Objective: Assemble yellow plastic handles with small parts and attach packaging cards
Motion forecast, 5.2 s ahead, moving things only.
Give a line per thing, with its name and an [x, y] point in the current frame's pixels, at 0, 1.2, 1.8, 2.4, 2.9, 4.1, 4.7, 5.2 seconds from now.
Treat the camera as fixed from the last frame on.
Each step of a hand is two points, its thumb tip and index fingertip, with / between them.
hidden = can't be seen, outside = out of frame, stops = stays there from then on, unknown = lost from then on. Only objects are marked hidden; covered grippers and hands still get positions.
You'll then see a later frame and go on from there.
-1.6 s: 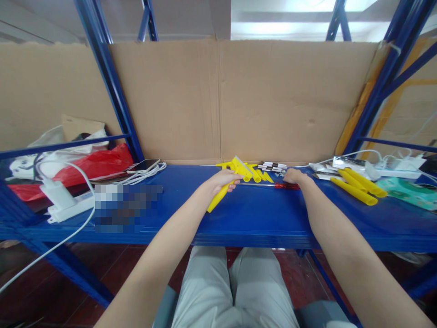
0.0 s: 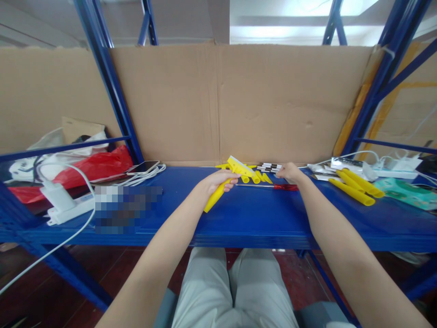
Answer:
right hand: [277, 175]/[278, 177] [239, 172]/[243, 171] [240, 173]/[243, 174] [243, 173]/[243, 176] [242, 172]/[244, 177] [237, 171]/[247, 169] [237, 174]/[243, 177] [239, 175]/[245, 176]

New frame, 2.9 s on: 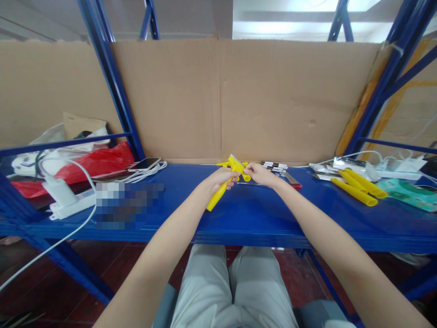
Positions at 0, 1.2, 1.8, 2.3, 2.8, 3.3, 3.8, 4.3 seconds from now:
left hand: [241, 175]/[239, 175] [240, 175]/[238, 174] [242, 175]/[239, 174] [241, 176]/[240, 176] [240, 175]/[239, 174] [235, 173]/[234, 172] [227, 176]/[227, 175] [229, 178]/[228, 176]
right hand: [244, 171]/[245, 175] [239, 169]/[248, 168] [239, 172]/[245, 176] [241, 173]/[247, 175] [240, 169]/[243, 173] [263, 163]/[266, 166] [275, 186]/[277, 185] [273, 190]/[277, 187]

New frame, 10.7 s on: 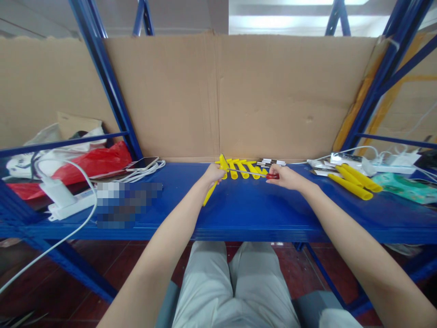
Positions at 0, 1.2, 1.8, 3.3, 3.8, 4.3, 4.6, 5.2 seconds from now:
yellow plastic scraper handle: [214, 183] [214, 183] [215, 183] [215, 183] [215, 183] [217, 181] [218, 180] [227, 184]
right hand: [266, 180]/[269, 177] [266, 179]/[270, 180] [265, 180]/[270, 181] [265, 181]/[269, 184] [265, 181]/[269, 184] [265, 181]/[268, 184] [266, 183]/[267, 185] [265, 185]/[265, 186]

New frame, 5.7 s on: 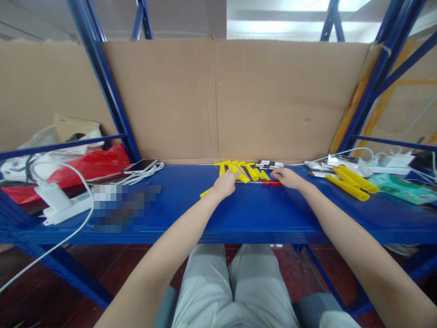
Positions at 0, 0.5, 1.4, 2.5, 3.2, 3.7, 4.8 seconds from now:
right hand: [274, 174]/[268, 177] [279, 173]/[274, 174] [276, 175]/[276, 177] [282, 177]/[278, 178] [282, 178]/[281, 178] [282, 182]/[281, 178] [284, 178]/[280, 180]

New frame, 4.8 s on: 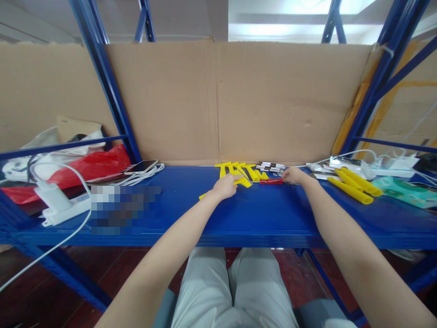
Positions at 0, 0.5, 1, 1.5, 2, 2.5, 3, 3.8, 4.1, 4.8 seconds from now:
yellow plastic scraper handle: [225, 188] [224, 187] [224, 187] [225, 187] [225, 187] [225, 186] [225, 186] [226, 185] [231, 182] [232, 182]
right hand: [285, 180]/[282, 182] [284, 178]/[280, 180] [287, 180]/[285, 183] [258, 173]/[257, 174] [246, 179]/[247, 183] [246, 180]/[245, 183] [244, 179]/[246, 176] [245, 178]/[248, 173] [247, 176]/[251, 169] [249, 176]/[254, 170]

